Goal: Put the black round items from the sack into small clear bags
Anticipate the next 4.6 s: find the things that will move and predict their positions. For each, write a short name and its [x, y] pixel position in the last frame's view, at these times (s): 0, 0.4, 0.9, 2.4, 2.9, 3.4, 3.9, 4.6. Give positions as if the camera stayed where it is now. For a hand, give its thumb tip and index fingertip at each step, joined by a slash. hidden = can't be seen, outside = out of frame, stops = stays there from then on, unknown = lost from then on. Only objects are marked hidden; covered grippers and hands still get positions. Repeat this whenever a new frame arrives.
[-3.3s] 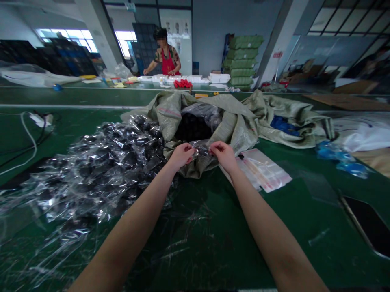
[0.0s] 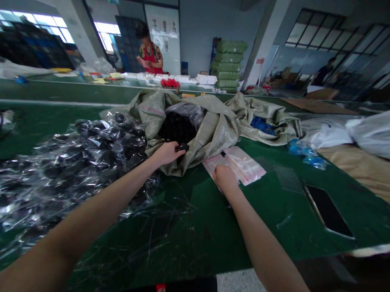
black round item: [182, 148] [178, 152] [168, 146] hidden hidden hidden hidden [181, 151]
small clear bag: [214, 166] [213, 175] [167, 174] [141, 122] [148, 130] [146, 120] [138, 114] [144, 133]
left hand: [185, 151]/[179, 151] [180, 155]/[175, 153] [180, 153]/[183, 144] [172, 141]/[172, 141] [169, 143]/[171, 144] [163, 137]/[162, 142] [157, 135]/[155, 141] [154, 136]/[152, 138]
right hand: [217, 171]/[217, 172] [215, 166]/[217, 167] [194, 150]/[197, 152] [173, 135]/[175, 141] [172, 138]/[174, 145] [178, 141]/[181, 146] [170, 141]/[174, 144] [174, 151]/[179, 149]

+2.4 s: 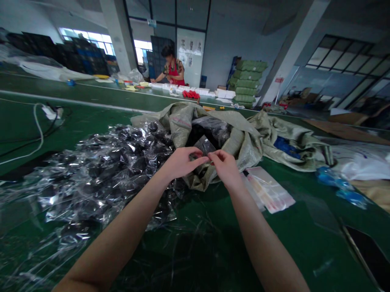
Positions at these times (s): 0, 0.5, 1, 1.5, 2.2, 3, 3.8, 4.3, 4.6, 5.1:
black round item: hidden hidden hidden hidden [207, 166] [201, 160] [205, 157] [208, 155] [208, 156] [209, 165]
small clear bag: [205, 148] [206, 154] [213, 148] [209, 143] [196, 154] [192, 154] [196, 152] [200, 148] [202, 151] [205, 165]
left hand: [208, 160]/[205, 158] [202, 159]/[202, 160] [199, 154]/[196, 158] [195, 152]/[191, 157] [189, 151]/[185, 152] [190, 152]/[187, 155] [195, 153]/[191, 158] [200, 154]/[199, 161] [199, 154]/[199, 161] [201, 158]/[200, 165]
right hand: [209, 153]/[208, 158] [207, 155]/[207, 162] [213, 160]/[217, 165] [207, 159]/[211, 163] [200, 166]/[204, 163] [203, 166]/[203, 159] [206, 163]/[204, 151] [209, 163]/[208, 149] [217, 158]/[214, 148] [219, 154]/[220, 151]

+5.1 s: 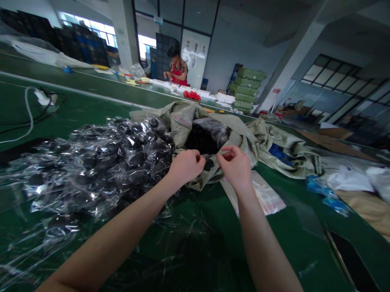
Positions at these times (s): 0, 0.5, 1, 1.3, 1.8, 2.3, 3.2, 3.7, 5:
black round item: [208, 165] [202, 167] [206, 165] [206, 164] [208, 164] [204, 170] [190, 158] [191, 158] [206, 157]
small clear bag: [210, 161] [205, 164] [208, 160] [209, 160] [210, 159] [209, 165] [194, 153] [195, 152] [205, 151]
left hand: [201, 157]/[200, 164] [201, 153]/[199, 162] [202, 156]/[198, 166] [204, 152]/[199, 161] [205, 151]/[201, 160] [205, 160]/[199, 168] [191, 139]/[187, 145] [192, 139]/[189, 146] [200, 156]/[200, 157]
right hand: [219, 155]/[221, 151] [213, 162]/[210, 162] [216, 153]/[217, 160] [216, 154]/[217, 159] [217, 154]/[219, 159] [216, 156]/[217, 161] [206, 165]/[204, 164] [199, 163]/[198, 163] [214, 157]/[213, 160]

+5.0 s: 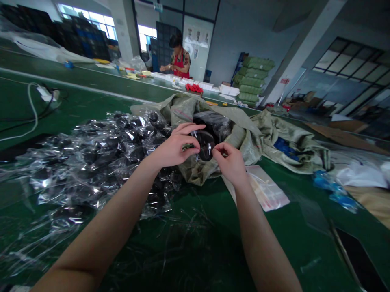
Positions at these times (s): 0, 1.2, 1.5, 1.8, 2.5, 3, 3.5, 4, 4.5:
black round item: [205, 152] [208, 161] [211, 158] [214, 159] [214, 161] [208, 153] [209, 154] [208, 158] [204, 159]
small clear bag: [204, 145] [208, 151] [210, 147] [213, 147] [215, 149] [214, 140] [214, 141] [211, 145] [208, 147]
left hand: [199, 150]/[199, 152] [203, 151]/[204, 152] [197, 137]/[199, 138] [201, 150]/[205, 148] [210, 152]/[209, 154] [207, 141]/[208, 143] [204, 138]/[205, 140] stops
right hand: [214, 151]/[214, 154] [217, 155]/[217, 157] [222, 152]/[222, 156] [224, 151]/[224, 155] [224, 152]/[225, 155] [227, 149]/[226, 153] [229, 149]/[229, 152] [226, 145]/[227, 147] [219, 145]/[220, 148]

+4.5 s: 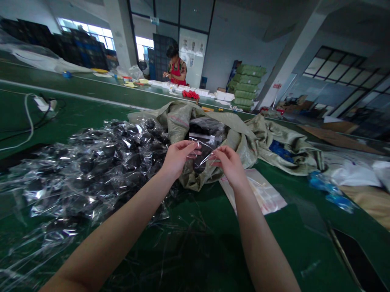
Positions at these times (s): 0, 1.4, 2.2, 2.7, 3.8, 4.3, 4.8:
black round item: [200, 165] [196, 168] [196, 165] [195, 173] [197, 175] stops
small clear bag: [203, 152] [199, 160] [198, 157] [197, 166] [198, 169] stops
left hand: [200, 144]/[199, 146] [193, 143]/[193, 147] [190, 142]/[190, 145] [203, 154]/[206, 154] [198, 153]/[199, 155] [200, 154]/[201, 156] [200, 155]/[201, 156]
right hand: [214, 150]/[215, 153] [213, 148]/[211, 152] [210, 150]/[209, 151] [204, 156]/[200, 154] [203, 158]/[199, 159] stops

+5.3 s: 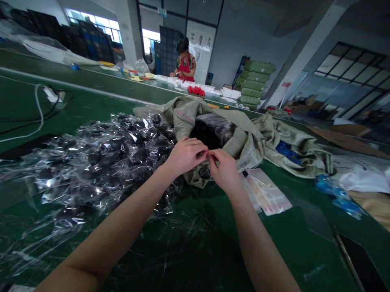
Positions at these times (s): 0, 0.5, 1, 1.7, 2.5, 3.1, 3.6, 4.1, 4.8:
black round item: [205, 172] [204, 172] [211, 163] [213, 160] [207, 155] [207, 155] [205, 151] [209, 156] [208, 157]
small clear bag: [205, 167] [204, 167] [209, 153] [216, 150] [212, 144] [211, 145] [210, 142] [212, 149] [210, 156]
left hand: [205, 152]/[206, 155] [202, 150]/[203, 152] [173, 120]/[168, 129] [209, 146]/[208, 152] [203, 140]/[202, 147] [201, 140]/[200, 146] [198, 135]/[197, 142] [204, 142]/[203, 146] [202, 147]/[203, 145]
right hand: [210, 156]/[206, 158] [210, 157]/[205, 158] [226, 147]/[222, 146] [236, 141]/[236, 141] [223, 149]/[224, 150] [217, 156]/[216, 156] [224, 147]/[223, 151] [223, 148]/[225, 146] [225, 152]/[224, 152]

